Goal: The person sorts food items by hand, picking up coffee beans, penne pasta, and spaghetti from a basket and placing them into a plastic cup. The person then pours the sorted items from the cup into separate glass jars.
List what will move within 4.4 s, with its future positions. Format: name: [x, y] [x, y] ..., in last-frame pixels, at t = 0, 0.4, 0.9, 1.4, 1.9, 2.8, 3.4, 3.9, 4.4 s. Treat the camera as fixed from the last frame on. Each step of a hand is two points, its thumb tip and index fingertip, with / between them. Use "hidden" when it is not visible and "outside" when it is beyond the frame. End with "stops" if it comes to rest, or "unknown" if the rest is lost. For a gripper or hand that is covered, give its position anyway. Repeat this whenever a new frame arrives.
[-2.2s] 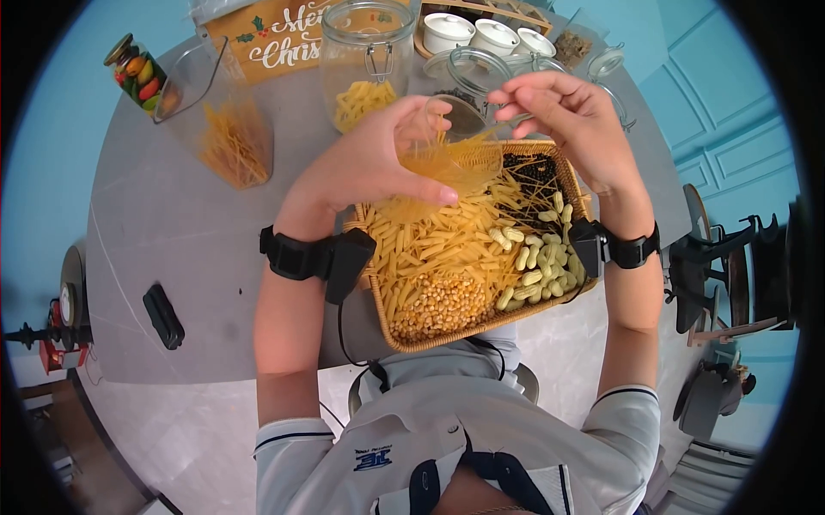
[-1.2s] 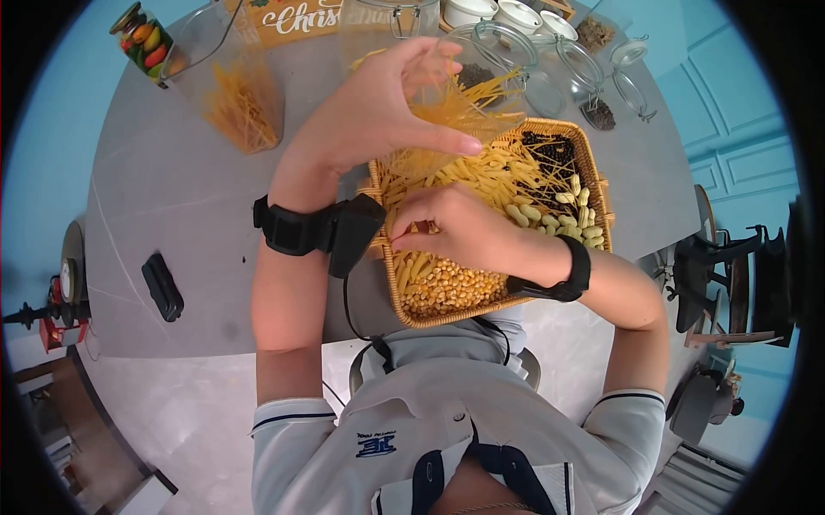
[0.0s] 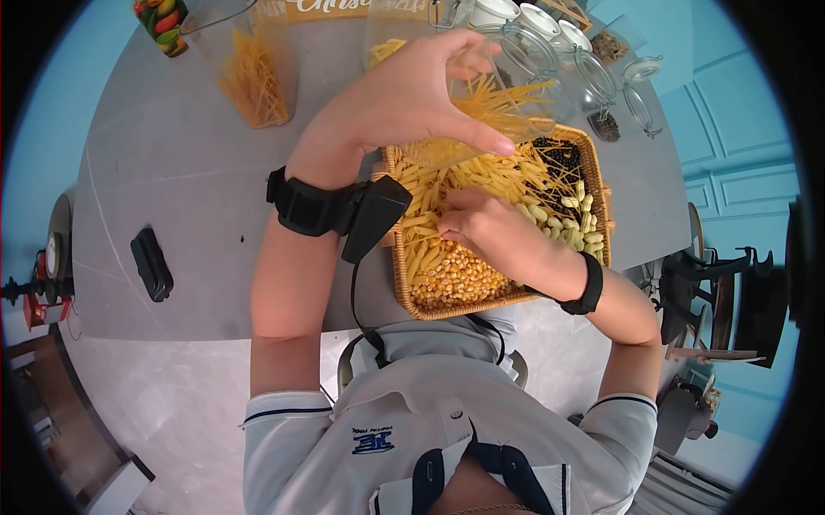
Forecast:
few spaghetti strands: hidden hidden hidden hidden hidden [520, 169] [538, 96] hidden hidden
left hand: [500, 150]/[495, 51] [498, 149]/[496, 51] [497, 154]/[500, 58] [495, 135]/[488, 43] [492, 141]/[486, 48] [490, 140]/[487, 53] [501, 158]/[500, 71] stops
right hand: [449, 238]/[446, 228] [485, 230]/[481, 220] [446, 242]/[442, 235] [521, 180]/[523, 171] [506, 185]/[506, 172] [514, 180]/[519, 179] [571, 83]/[555, 69] [547, 193]/[550, 182] [539, 200]/[539, 185]

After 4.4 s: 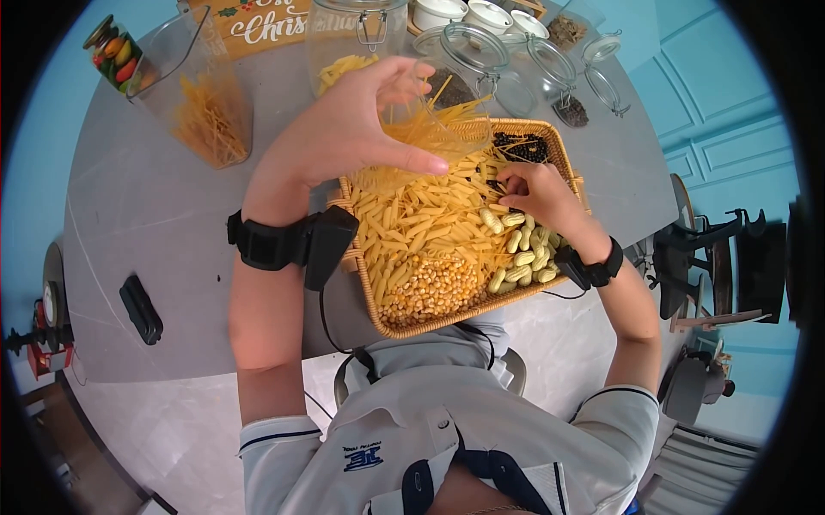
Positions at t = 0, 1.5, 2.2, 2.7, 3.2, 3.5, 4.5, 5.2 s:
few spaghetti strands: hidden hidden hidden hidden [497, 201] [511, 180] [511, 91] hidden
right hand: [505, 200]/[504, 185] [494, 213]/[493, 197] [499, 218]/[501, 203] [501, 217]/[509, 203] [504, 214]/[504, 199] [511, 192]/[516, 185] [492, 88]/[477, 60] [543, 70]/[515, 63]

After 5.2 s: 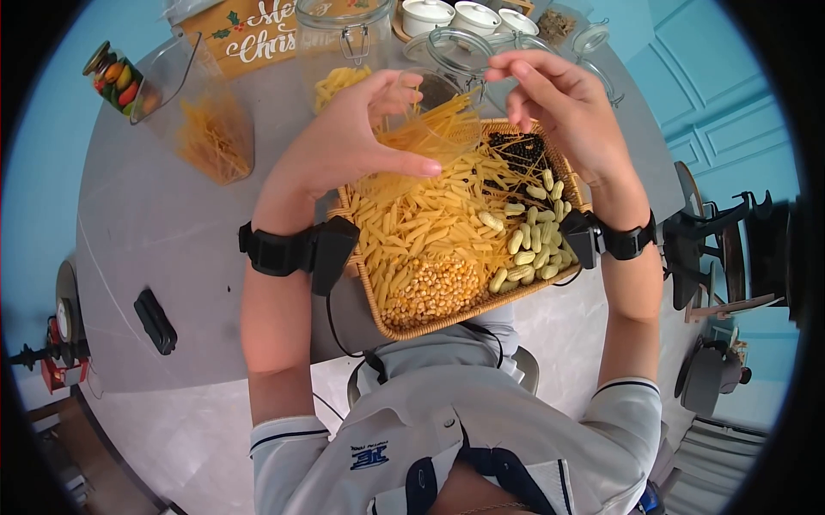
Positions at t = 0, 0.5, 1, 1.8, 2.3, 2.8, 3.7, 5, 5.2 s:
clear plastic cup: [418, 136] [414, 136] [414, 138] [411, 137] [412, 137] [422, 140] [442, 111] outside outside
bundle of dry spaghetti: [423, 134] [419, 133] [419, 135] [416, 135] [417, 134] [425, 141] [451, 111] outside outside
few spaghetti strands: hidden hidden [519, 180] [521, 152] [532, 127] [481, 59] hidden hidden hidden
left hand: [433, 170]/[420, 83] [429, 172]/[418, 82] [431, 176]/[414, 86] [425, 172]/[416, 85] [427, 174]/[418, 85] [441, 183]/[422, 93] [464, 157]/[432, 55] [171, 79]/[82, 116] [219, 88]/[108, 98]
right hand: [519, 67]/[493, 63] [529, 175]/[537, 163] [531, 185]/[529, 173] [535, 159]/[533, 149] [552, 127]/[548, 127] [486, 87]/[469, 73] [482, 161]/[514, 68] outside [223, 14]/outside

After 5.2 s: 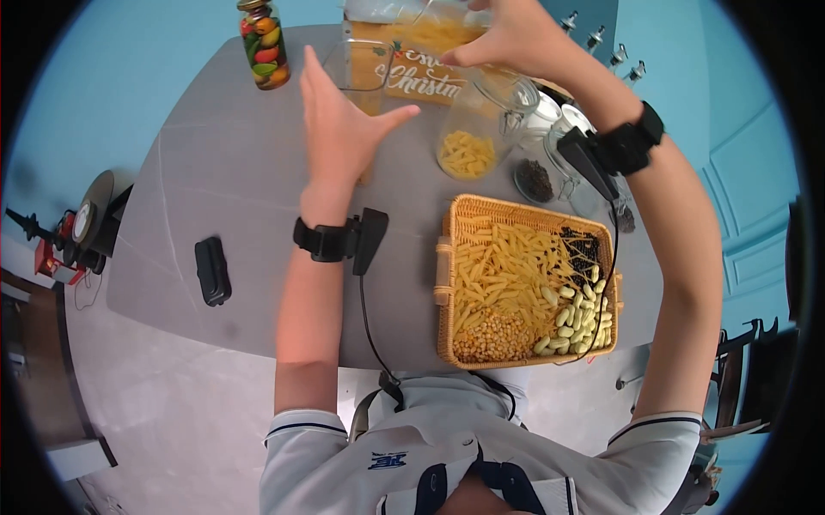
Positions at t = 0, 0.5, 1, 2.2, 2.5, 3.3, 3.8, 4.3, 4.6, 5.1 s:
clear plastic cup: [445, 21] [384, 28] [385, 33] [366, 38] [377, 29] [565, 68] [625, 140] [613, 214] [629, 234] [615, 269]
tall clear rectangular spaghetti container: [355, 109] [361, 119] [360, 120] [356, 117] [352, 114] [332, 96] [336, 111] [332, 106] [332, 91] [347, 97]
bundle of dry spaghetti: [438, 31] [385, 51] [385, 57] [360, 85] [359, 83] [331, 98] [337, 125] [335, 122] [334, 109] [346, 116]
left hand: [407, 106]/[307, 48] [403, 106]/[314, 40] [384, 94]/[334, 39] [389, 101]/[322, 32] [390, 96]/[315, 40] [369, 90]/[289, 33] [368, 77]/[307, 26] [361, 88]/[308, 30] [360, 71]/[302, 16] [385, 65]/[326, 15]
right hand: [452, 57]/outside [425, 52]/outside [424, 55]/outside [394, 21]/[331, 17] [406, 24]/[348, 0] [568, 95]/[574, 6] [606, 160]/[615, 68] [617, 243]/[630, 166] [624, 263]/[644, 193] [614, 293]/[631, 230]

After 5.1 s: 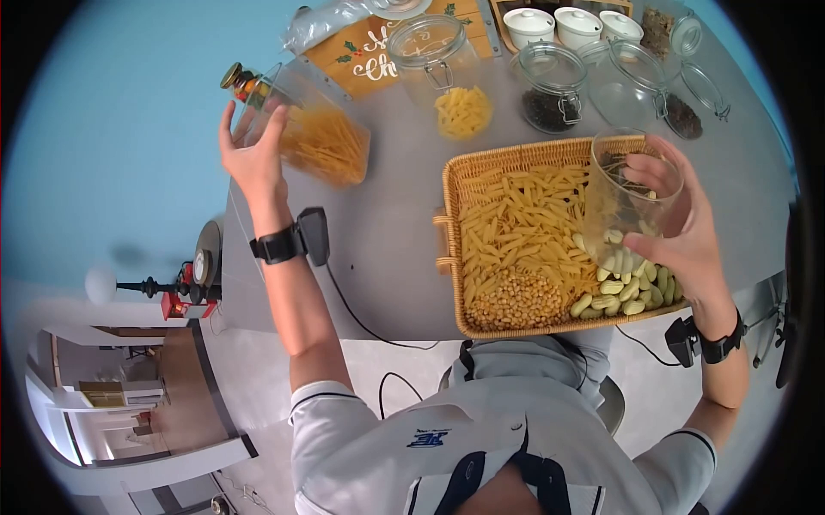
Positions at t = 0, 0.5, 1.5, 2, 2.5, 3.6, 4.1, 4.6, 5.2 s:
clear plastic cup: [630, 200] [636, 212] [613, 195] [511, 148] [473, 118] [464, 122] [469, 126] [469, 132] [469, 141]
tall clear rectangular spaghetti container: [307, 129] [330, 108] [352, 107] stops
bundle of dry spaghetti: [320, 139] [345, 119] [365, 124] stops
left hand: [289, 108]/[238, 99] [312, 88]/[257, 82] [384, 109]/[288, 88] [529, 209]/[496, 93] [476, 173]/[438, 80] [457, 169]/[430, 84] [461, 178]/[440, 93] [460, 183]/[441, 95] [461, 188]/[450, 103]
right hand: [630, 236]/[647, 136] [632, 264]/[651, 159] [602, 237]/[637, 138] [574, 257]/[584, 192] [536, 284]/[540, 277] [560, 195]/[553, 183] [583, 234]/[581, 225] [552, 217]/[537, 184] [547, 230]/[537, 205]

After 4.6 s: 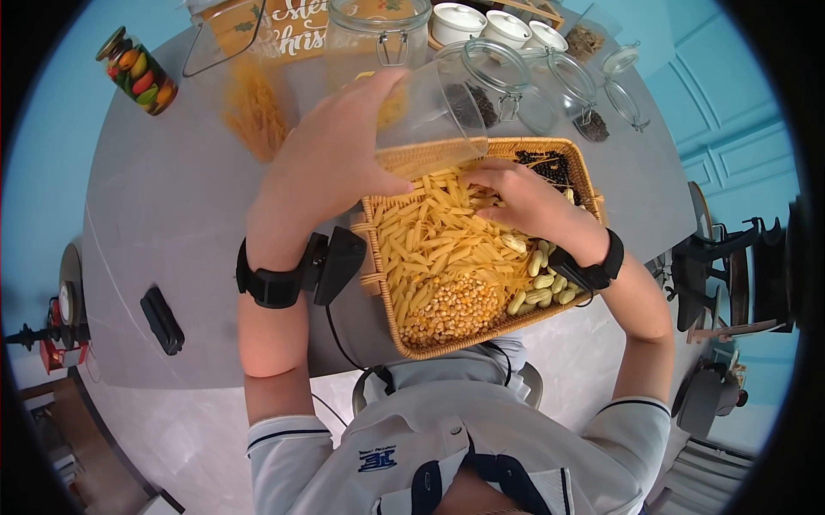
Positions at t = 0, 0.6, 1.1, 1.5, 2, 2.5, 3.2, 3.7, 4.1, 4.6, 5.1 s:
clear plastic cup: [425, 121] [421, 131] [428, 139] [441, 150] [490, 172] [488, 165] [436, 122] [441, 130] [439, 132] [457, 148] [467, 156]
handful of penne: [474, 196] [475, 210] [501, 175] [516, 176] [551, 141] [510, 160] [402, 152] [406, 156] [405, 156] [425, 171] [433, 180]
handful of penne: hidden hidden hidden hidden hidden hidden [475, 193] [464, 203] [488, 184] [517, 124] [497, 139]
left hand: [404, 182]/[396, 72] [402, 188]/[404, 83] [407, 196]/[411, 91] [415, 209]/[419, 100] [468, 223]/[475, 124] [471, 218]/[466, 117] [430, 189]/[409, 75] [428, 193]/[417, 80] [427, 195]/[418, 85] [438, 208]/[435, 98] [444, 215]/[450, 112]
right hand: [483, 217]/[466, 183] [477, 231]/[465, 206] [490, 176]/[481, 168] [516, 153]/[503, 156] [551, 117]/[544, 125] [518, 141]/[501, 141] [483, 216]/[470, 178] [470, 223]/[452, 190] [481, 198]/[473, 178] [521, 123]/[501, 101] [488, 157]/[482, 126]

